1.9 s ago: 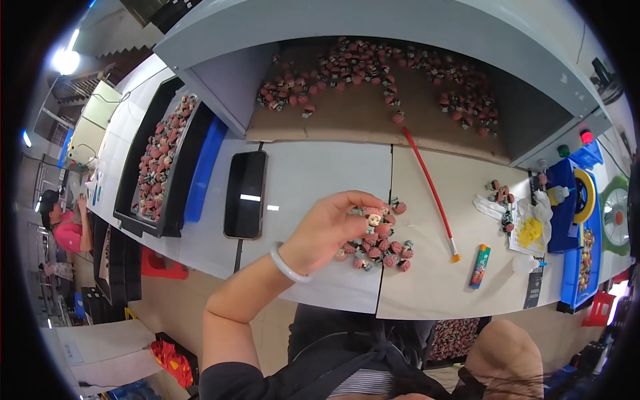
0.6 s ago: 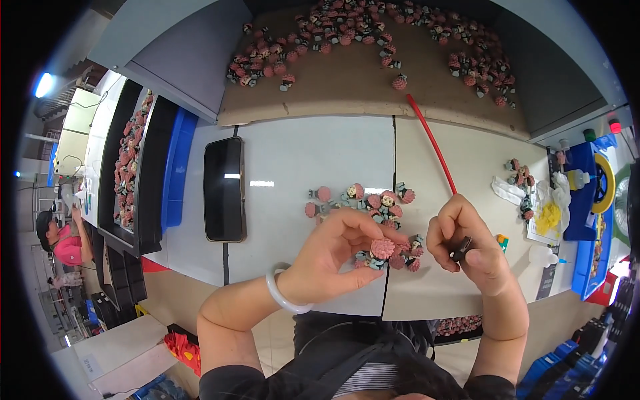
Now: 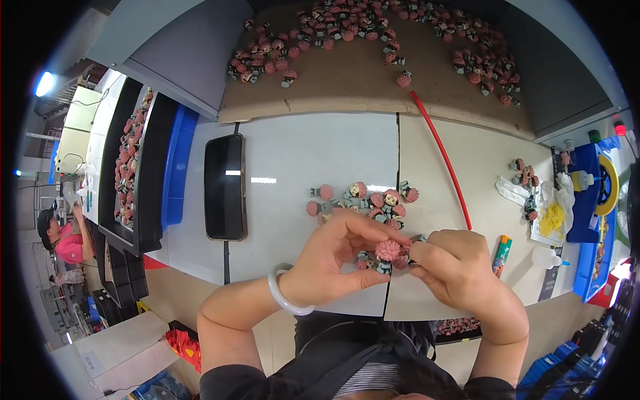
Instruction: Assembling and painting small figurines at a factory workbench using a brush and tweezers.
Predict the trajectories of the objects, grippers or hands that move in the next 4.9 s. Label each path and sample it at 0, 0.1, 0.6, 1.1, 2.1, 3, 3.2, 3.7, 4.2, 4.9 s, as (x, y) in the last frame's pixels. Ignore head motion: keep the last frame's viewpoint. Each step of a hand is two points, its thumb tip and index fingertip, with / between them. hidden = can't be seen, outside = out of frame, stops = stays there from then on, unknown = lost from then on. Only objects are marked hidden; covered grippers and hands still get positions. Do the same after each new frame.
black tweezers: (440, 258) (440, 257) (437, 258) (436, 259) (438, 261) (453, 251) (583, 360) (604, 243) (593, 267) (454, 292)
pink-haired figurine: (387, 256) (386, 257) (389, 261) (389, 264) (390, 267) (393, 249) (369, 239) (372, 239) (371, 238) (397, 265)
piece of yellow tape: hidden hidden hidden hidden hidden hidden hidden hidden (597, 229) (414, 287)
left hand: (382, 282)/(374, 237) (381, 281)/(373, 239) (384, 289)/(390, 244) (383, 291)/(389, 251) (384, 293)/(391, 250) (382, 273)/(389, 235) (369, 266)/(370, 224) (371, 266)/(371, 223) (371, 262)/(369, 219) (389, 278)/(400, 254)
right hand: (408, 270)/(417, 256) (398, 278)/(416, 260) (394, 278)/(415, 263) (395, 282)/(413, 267) (396, 286)/(415, 266) (421, 261)/(443, 245) (590, 310)/(595, 306) (599, 228)/(600, 227) (596, 240)/(599, 234) (412, 298)/(427, 250)

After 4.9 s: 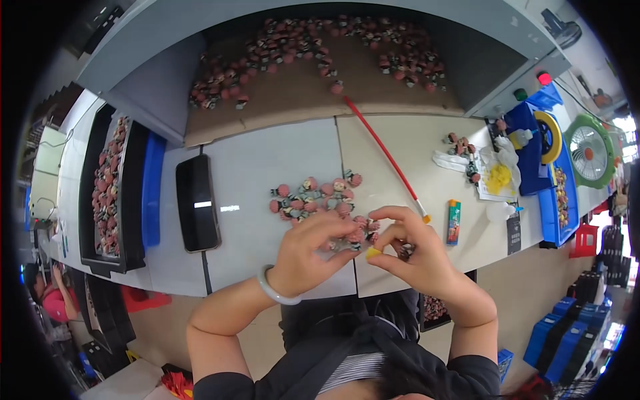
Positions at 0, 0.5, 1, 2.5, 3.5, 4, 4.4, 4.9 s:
black tweezers: (410, 250) (531, 249) (573, 245) (390, 232) (392, 211) (391, 235) (384, 225) (387, 214)
pink-haired figurine: (354, 239) (369, 280) hidden hidden hidden hidden hidden hidden
piece of yellow tape: (373, 253) (367, 291) hidden hidden hidden hidden hidden hidden
left hand: (351, 253)/(354, 227) (362, 300)/(362, 270) unknown
right hand: (374, 264)/(375, 218) (365, 297)/(356, 261) (578, 216)/(575, 218) (361, 233)/(367, 208) (366, 240)/(356, 220) (379, 244)/(382, 243) (370, 237)/(368, 226) (375, 215)/(371, 206)

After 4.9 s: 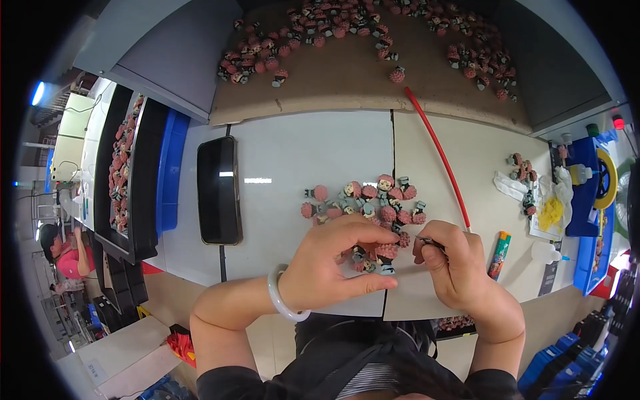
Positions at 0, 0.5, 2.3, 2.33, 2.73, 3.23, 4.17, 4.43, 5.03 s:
black tweezers: (439, 247) (436, 236) (413, 263) (413, 263) (423, 261) (421, 262) (421, 260) (421, 262) (415, 265)
left hand: (388, 287)/(391, 237) (385, 274)/(389, 236) (391, 288)/(378, 242) (391, 288)/(379, 241) (393, 291)/(390, 242) stops
right hand: (424, 244)/(422, 235) (424, 236)/(422, 224) (398, 270)/(394, 241) (398, 270)/(396, 240) (407, 264)/(411, 252) (405, 266)/(409, 253) (408, 261)/(411, 254) (402, 269)/(409, 255) (401, 266)/(412, 264)

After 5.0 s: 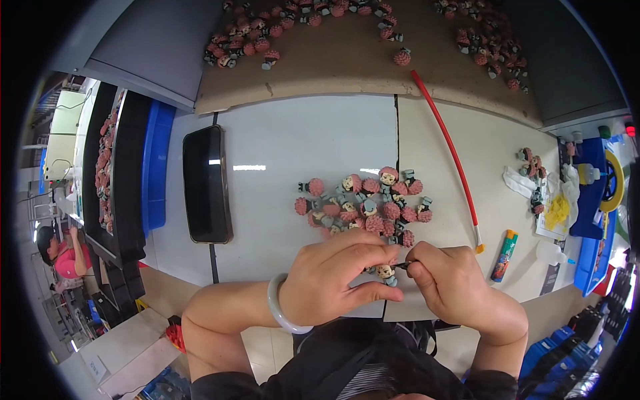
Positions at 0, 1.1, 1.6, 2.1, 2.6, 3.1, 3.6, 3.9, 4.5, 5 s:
red-handled paintbrush: (455, 157) (523, 294) (481, 146) (436, 164) stops
black tweezers: (420, 268) (491, 288) (491, 233) (448, 244) (434, 259) (428, 259) (426, 257) (420, 265) (424, 261) (422, 259)
pink-haired figurine: (386, 271) (382, 261) (375, 259) (381, 257) (387, 261) stops
left hand: (394, 300)/(392, 247) (392, 284)/(392, 243) (385, 269)/(396, 231) (399, 288)/(398, 227) (398, 284)/(395, 240) (393, 291)/(387, 241) (395, 293)/(387, 240) (395, 295)/(390, 245) (391, 297)/(385, 242) (393, 297)/(385, 243)
right hand: (405, 269)/(417, 266) (466, 258)/(461, 262) (471, 204)/(485, 211) (439, 249)/(438, 235) (417, 262)/(415, 246) (408, 265)/(413, 251) (413, 262)/(412, 245) (411, 271)/(409, 262) (412, 266)/(412, 254) (411, 266)/(412, 252)

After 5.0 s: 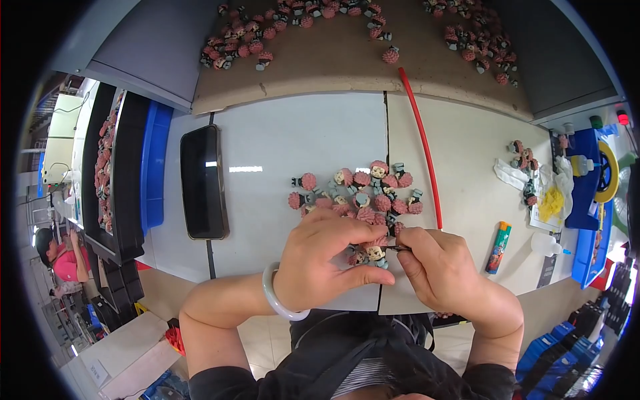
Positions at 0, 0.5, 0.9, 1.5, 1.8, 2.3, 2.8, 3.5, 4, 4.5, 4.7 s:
black tweezers: (415, 250) (474, 201) (474, 194) (474, 194) (474, 194) (474, 194) (474, 194) (474, 194) (474, 194) (491, 171) (493, 205)
pink-haired figurine: (376, 253) (372, 248) (377, 253) (80, 214) hidden hidden hidden hidden hidden hidden hidden
pink-haired figurine: hidden hidden hidden hidden hidden hidden (365, 248) (371, 252) (368, 258) stops
left hand: (385, 287)/(376, 233) (386, 278)/(385, 225) (389, 289)/(395, 235) (90, 196)/(77, 181) (269, 203)/(276, 185) (334, 191)/(342, 170) (362, 273)/(374, 226) (367, 273)/(380, 237) (365, 278)/(376, 240) (359, 289)/(367, 249) (359, 288)/(366, 245)
right hand: (403, 256)/(404, 242) (468, 183)/(462, 182) (484, 207)/(494, 179) (438, 257)/(440, 246) (434, 282)/(441, 271) (430, 265)/(437, 252) (422, 276)/(429, 262) (417, 272)/(422, 257) (470, 210)/(477, 196) (482, 168)/(484, 158) (491, 204)/(493, 192)

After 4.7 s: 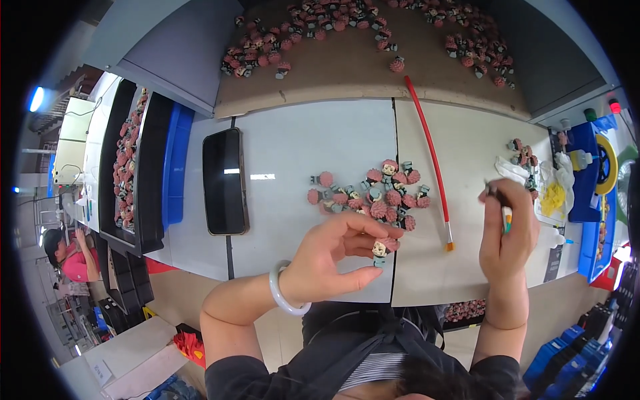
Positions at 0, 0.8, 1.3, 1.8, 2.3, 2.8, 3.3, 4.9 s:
black tweezers: (494, 198) (455, 240) (428, 256) (429, 260) stops
pink-haired figurine: (380, 251) (380, 249) (388, 254) (388, 259) (388, 262) stops
left hand: (373, 277)/(380, 235) (375, 272)/(371, 235) (380, 280)/(380, 237) (382, 280)/(388, 239) (382, 283)/(389, 244) (383, 285)/(389, 246) stops
right hand: (492, 195)/(493, 184) (443, 234)/(441, 222) (417, 255)/(419, 244) (392, 279)/(413, 256) (392, 281)/(416, 262) stops

